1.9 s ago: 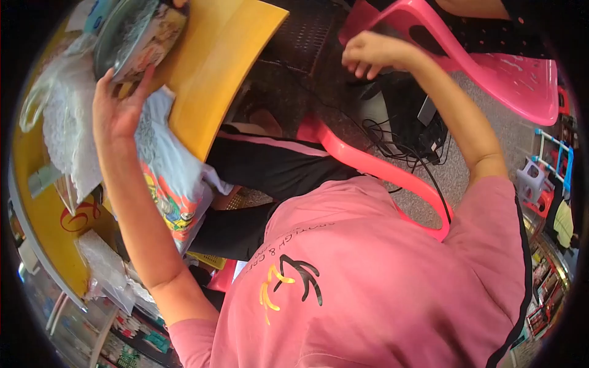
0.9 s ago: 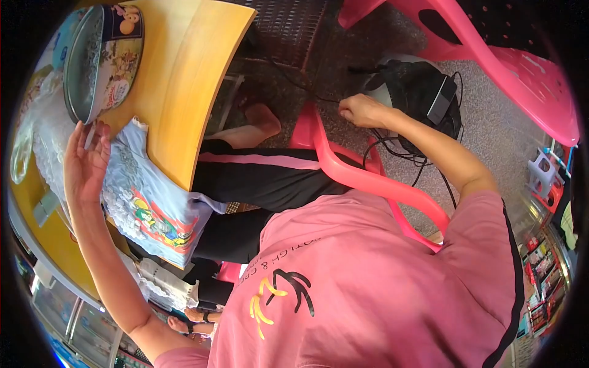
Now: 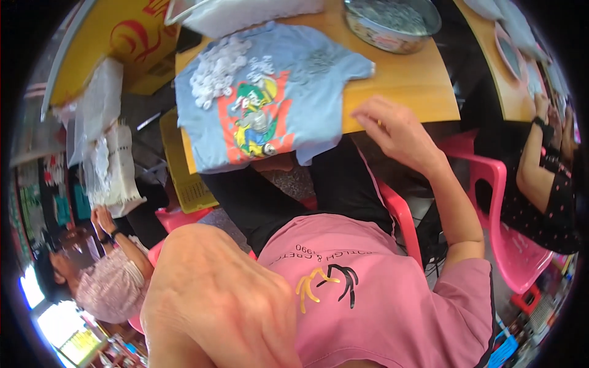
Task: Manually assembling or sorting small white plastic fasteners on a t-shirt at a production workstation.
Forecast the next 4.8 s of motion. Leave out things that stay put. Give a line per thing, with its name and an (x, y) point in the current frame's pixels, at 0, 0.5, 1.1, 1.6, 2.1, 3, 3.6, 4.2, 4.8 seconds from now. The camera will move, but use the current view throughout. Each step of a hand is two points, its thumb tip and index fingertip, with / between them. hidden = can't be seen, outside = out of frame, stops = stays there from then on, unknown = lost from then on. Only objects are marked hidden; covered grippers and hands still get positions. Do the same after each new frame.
white plastic fastener with stem: hidden hidden (245, 101) (256, 107) (263, 102) (293, 137) (294, 143) (290, 138) (262, 104)
right hand: (365, 120)/(361, 115) (337, 86)/(336, 78) (255, 103)/(259, 96) (262, 95)/(263, 98) (271, 93)/(268, 95) (304, 138)/(307, 136) (325, 97)/(326, 92) (308, 92)/(307, 87) (314, 89)/(314, 83)

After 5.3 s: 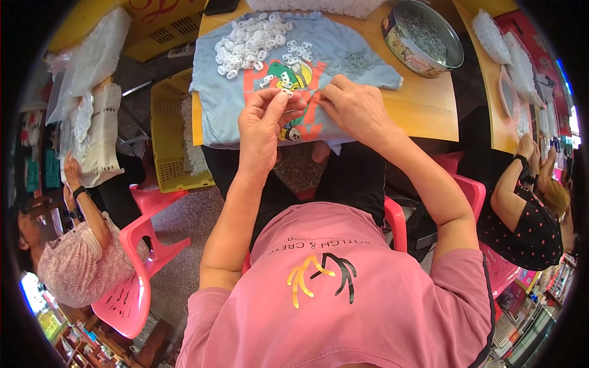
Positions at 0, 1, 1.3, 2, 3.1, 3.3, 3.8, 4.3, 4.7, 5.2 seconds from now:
white plastic fastener with stem: (287, 93) (301, 87) (310, 82) (313, 79) (310, 78) (309, 75) (306, 79) (315, 84) (315, 97) (304, 101)
small metal wire spring: hidden (314, 89) (319, 82) (319, 78) (316, 73) (316, 72) (313, 80) (319, 84) (315, 92) (311, 101)
left hand: (282, 94)/(284, 93) (299, 88)/(303, 86) (307, 86)/(310, 85) (312, 83)/(311, 87) (313, 82)/(310, 87) (306, 77)/(307, 81) (305, 83)/(305, 86) (317, 88)/(314, 90) (315, 101)/(314, 104) (304, 104)/(303, 109)
right hand: (323, 101)/(327, 96) (323, 83)/(318, 78) (328, 75)/(319, 76) (330, 69)/(319, 75) (320, 74)/(317, 79) (325, 66)/(317, 77) (321, 78)/(319, 79) (324, 83)/(329, 85) (320, 99)/(326, 99) (320, 98)/(320, 100)

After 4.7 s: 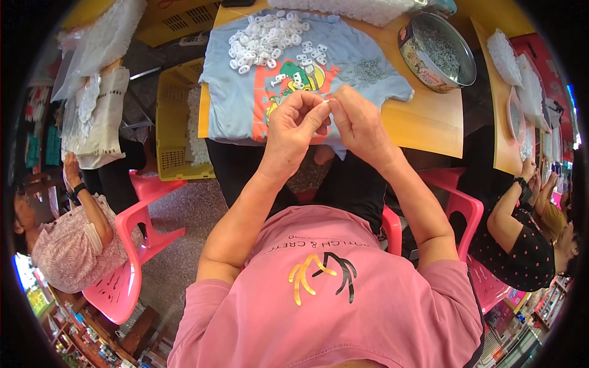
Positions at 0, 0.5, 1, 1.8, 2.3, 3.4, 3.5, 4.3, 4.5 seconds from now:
white plastic fastener with stem: (327, 101) (316, 104) (324, 114) (299, 101) (267, 99) (289, 86) (288, 84) stops
left hand: (327, 105)/(326, 108) (315, 107)/(314, 112) (325, 120)/(320, 123) (298, 106)/(298, 108) (266, 103)/(267, 106) (290, 95)/(289, 91) (289, 94)/(287, 90) (293, 92)/(293, 92) (292, 91)/(291, 91)
right hand: (332, 104)/(337, 105) (332, 103)/(331, 104) (337, 117)/(340, 117) (310, 97)/(316, 104) (272, 64)/(286, 58) (319, 75)/(308, 66) (320, 75)/(309, 66) (317, 78)/(309, 65) (313, 82)/(308, 66)

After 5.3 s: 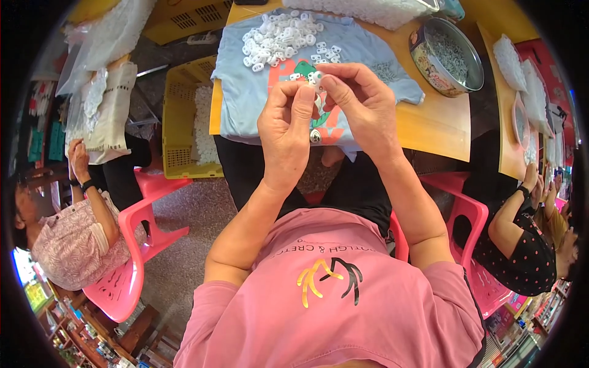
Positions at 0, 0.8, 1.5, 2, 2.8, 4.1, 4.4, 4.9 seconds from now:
white plastic fastener with stem: (311, 84) (306, 86) (297, 103) (299, 109) (303, 94) hidden hidden hidden
white oval plastic cap: (316, 77) (311, 79) (298, 93) (300, 101) (304, 92) hidden hidden hidden
white plastic fastener with stem: hidden hidden hidden hidden hidden (295, 72) (312, 67) (325, 80)
left hand: (311, 92)/(311, 94) (296, 92)/(304, 87) (287, 107)/(291, 78) (293, 121)/(308, 80) (296, 99)/(308, 83) (280, 96)/(280, 84) (314, 84)/(308, 69) (321, 87)/(318, 79)
right hand: (326, 82)/(321, 69) (323, 77)/(310, 70) (315, 93)/(299, 85) (316, 102)/(302, 92) (313, 96)/(310, 90) (302, 73)/(303, 66) (322, 69)/(314, 71) (333, 84)/(330, 82)

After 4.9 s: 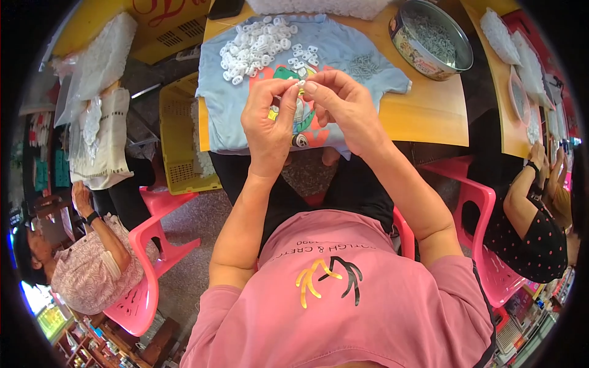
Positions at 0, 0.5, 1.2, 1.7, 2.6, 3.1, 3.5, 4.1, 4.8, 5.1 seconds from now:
white plastic fastener with stem: (301, 84) (325, 108) (337, 115) (329, 108) (318, 98) (315, 99) (313, 101) (318, 106) stops
small metal wire spring: hidden hidden hidden hidden (327, 92) (325, 87) (323, 83) (325, 103) stops
left hand: (298, 91)/(293, 84) (323, 115)/(320, 105) (336, 121)/(334, 116) (327, 112)/(327, 109) (312, 100)/(316, 95) (310, 105)/(313, 96) (308, 105)/(312, 98) (316, 109)/(317, 104) (319, 109)/(319, 105) (322, 108)/(320, 105)
right hand: (308, 87)/(307, 85) (336, 111)/(327, 105) (346, 114)/(343, 111) (353, 89)/(357, 86) (329, 92)/(327, 84) (327, 89)/(323, 86) (329, 86)/(327, 80) (330, 99)/(328, 99) (333, 100)/(332, 99) (331, 100)/(333, 98)

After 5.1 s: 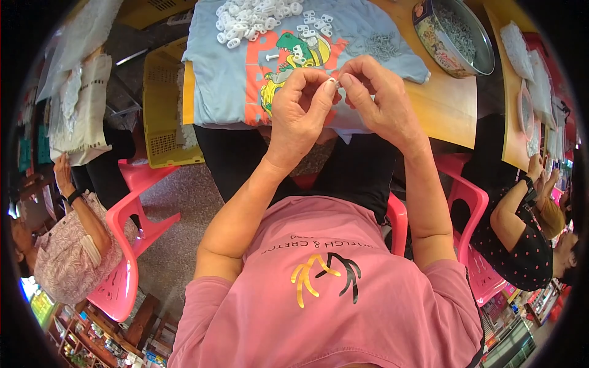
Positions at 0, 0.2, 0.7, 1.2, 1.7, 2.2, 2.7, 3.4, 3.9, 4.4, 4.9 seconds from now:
white plastic fastener with stem: (333, 81) (332, 80) (329, 77) (329, 75) (331, 77) (328, 77) (327, 75) (327, 74) (324, 70) (320, 67) (308, 67)
white oval plastic cap: hidden hidden hidden hidden hidden hidden hidden hidden hidden (295, 7) (327, 45)
left hand: (333, 85)/(330, 82) (331, 85)/(329, 83) (330, 82)/(327, 82) (327, 77)/(328, 79) (330, 80)/(331, 87) (326, 81)/(328, 85) (324, 77)/(328, 85) (325, 77)/(328, 85) (323, 72)/(326, 80) (316, 69)/(322, 76) (301, 68)/(315, 66)
right hand: (345, 78)/(346, 75) (341, 79)/(346, 75) (339, 77)/(342, 78) (355, 73)/(352, 70) (345, 78)/(346, 76) (337, 81)/(341, 80) (343, 76)/(344, 77) (336, 77)/(341, 77) (334, 73)/(336, 72) (303, 12)/outside (330, 55)/(332, 40)

